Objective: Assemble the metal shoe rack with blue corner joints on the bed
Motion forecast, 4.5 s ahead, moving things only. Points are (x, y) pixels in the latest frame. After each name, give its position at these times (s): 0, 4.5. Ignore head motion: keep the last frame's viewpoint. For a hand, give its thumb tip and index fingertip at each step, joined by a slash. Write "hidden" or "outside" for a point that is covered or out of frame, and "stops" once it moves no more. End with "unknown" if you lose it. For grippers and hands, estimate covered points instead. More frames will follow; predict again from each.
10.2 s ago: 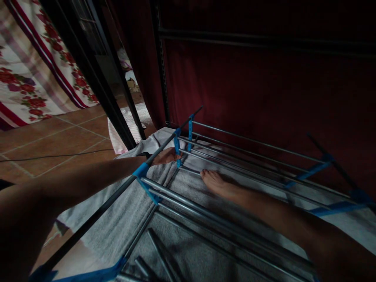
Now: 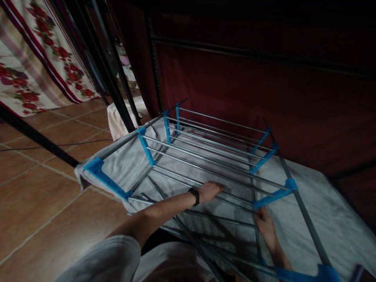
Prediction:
metal shoe rack with blue joints: (211, 168) (209, 159)
left hand: (218, 193)/(221, 194) (156, 161)/(155, 157)
right hand: (256, 216)/(254, 206) (178, 172)/(172, 167)

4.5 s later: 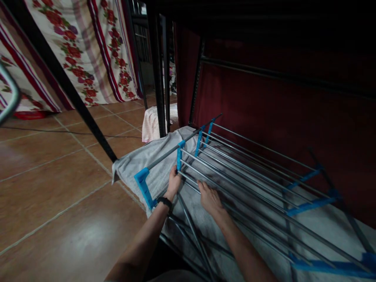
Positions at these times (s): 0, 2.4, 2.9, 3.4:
left hand: (182, 172)/(182, 167) (178, 183)/(184, 174) stops
right hand: (205, 190)/(198, 183) (194, 186)/(190, 183) (190, 187)/(187, 185) (191, 188)/(186, 185)

